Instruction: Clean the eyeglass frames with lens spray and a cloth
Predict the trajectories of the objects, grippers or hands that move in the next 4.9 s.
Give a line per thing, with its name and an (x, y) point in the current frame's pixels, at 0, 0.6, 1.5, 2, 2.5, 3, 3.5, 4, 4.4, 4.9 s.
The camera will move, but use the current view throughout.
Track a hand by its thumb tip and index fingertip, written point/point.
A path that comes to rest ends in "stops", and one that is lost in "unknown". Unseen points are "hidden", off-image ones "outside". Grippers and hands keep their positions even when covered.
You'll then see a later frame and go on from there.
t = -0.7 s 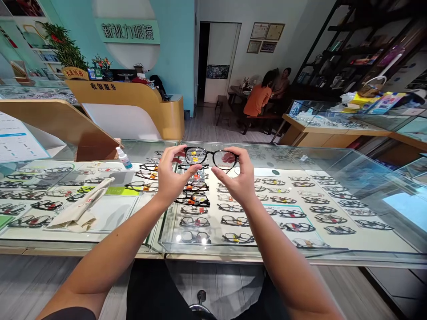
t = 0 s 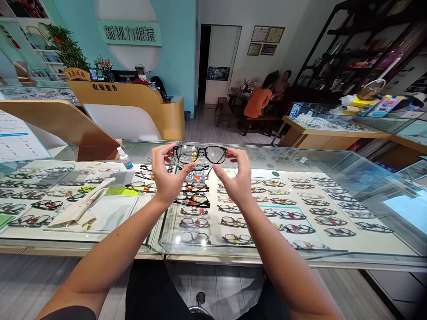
black round-framed eyeglasses: (201, 153) (202, 154) (204, 154) (201, 153) (201, 153) (200, 154) (202, 156) (206, 142) (215, 80) (215, 86)
left hand: (197, 163)/(176, 145) (197, 164)/(176, 145) (196, 164)/(179, 143) (191, 163)/(173, 142) (192, 163)/(174, 141) (192, 164)/(174, 142) (194, 166)/(175, 143) (197, 154)/(173, 127) (201, 102)/(163, 56) (200, 108)/(172, 70)
right hand: (214, 165)/(223, 151) (215, 166)/(226, 150) (216, 167)/(231, 150) (217, 166)/(227, 147) (223, 160)/(226, 149) (226, 158)/(224, 149) (232, 154)/(226, 149) (241, 133)/(234, 136) (281, 58)/(262, 78) (280, 71)/(273, 70)

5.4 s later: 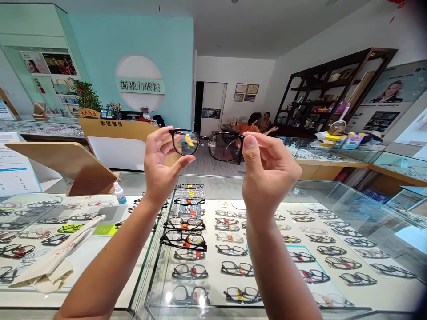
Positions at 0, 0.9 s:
right hand: (250, 136)/(244, 135) (244, 137)/(234, 137)

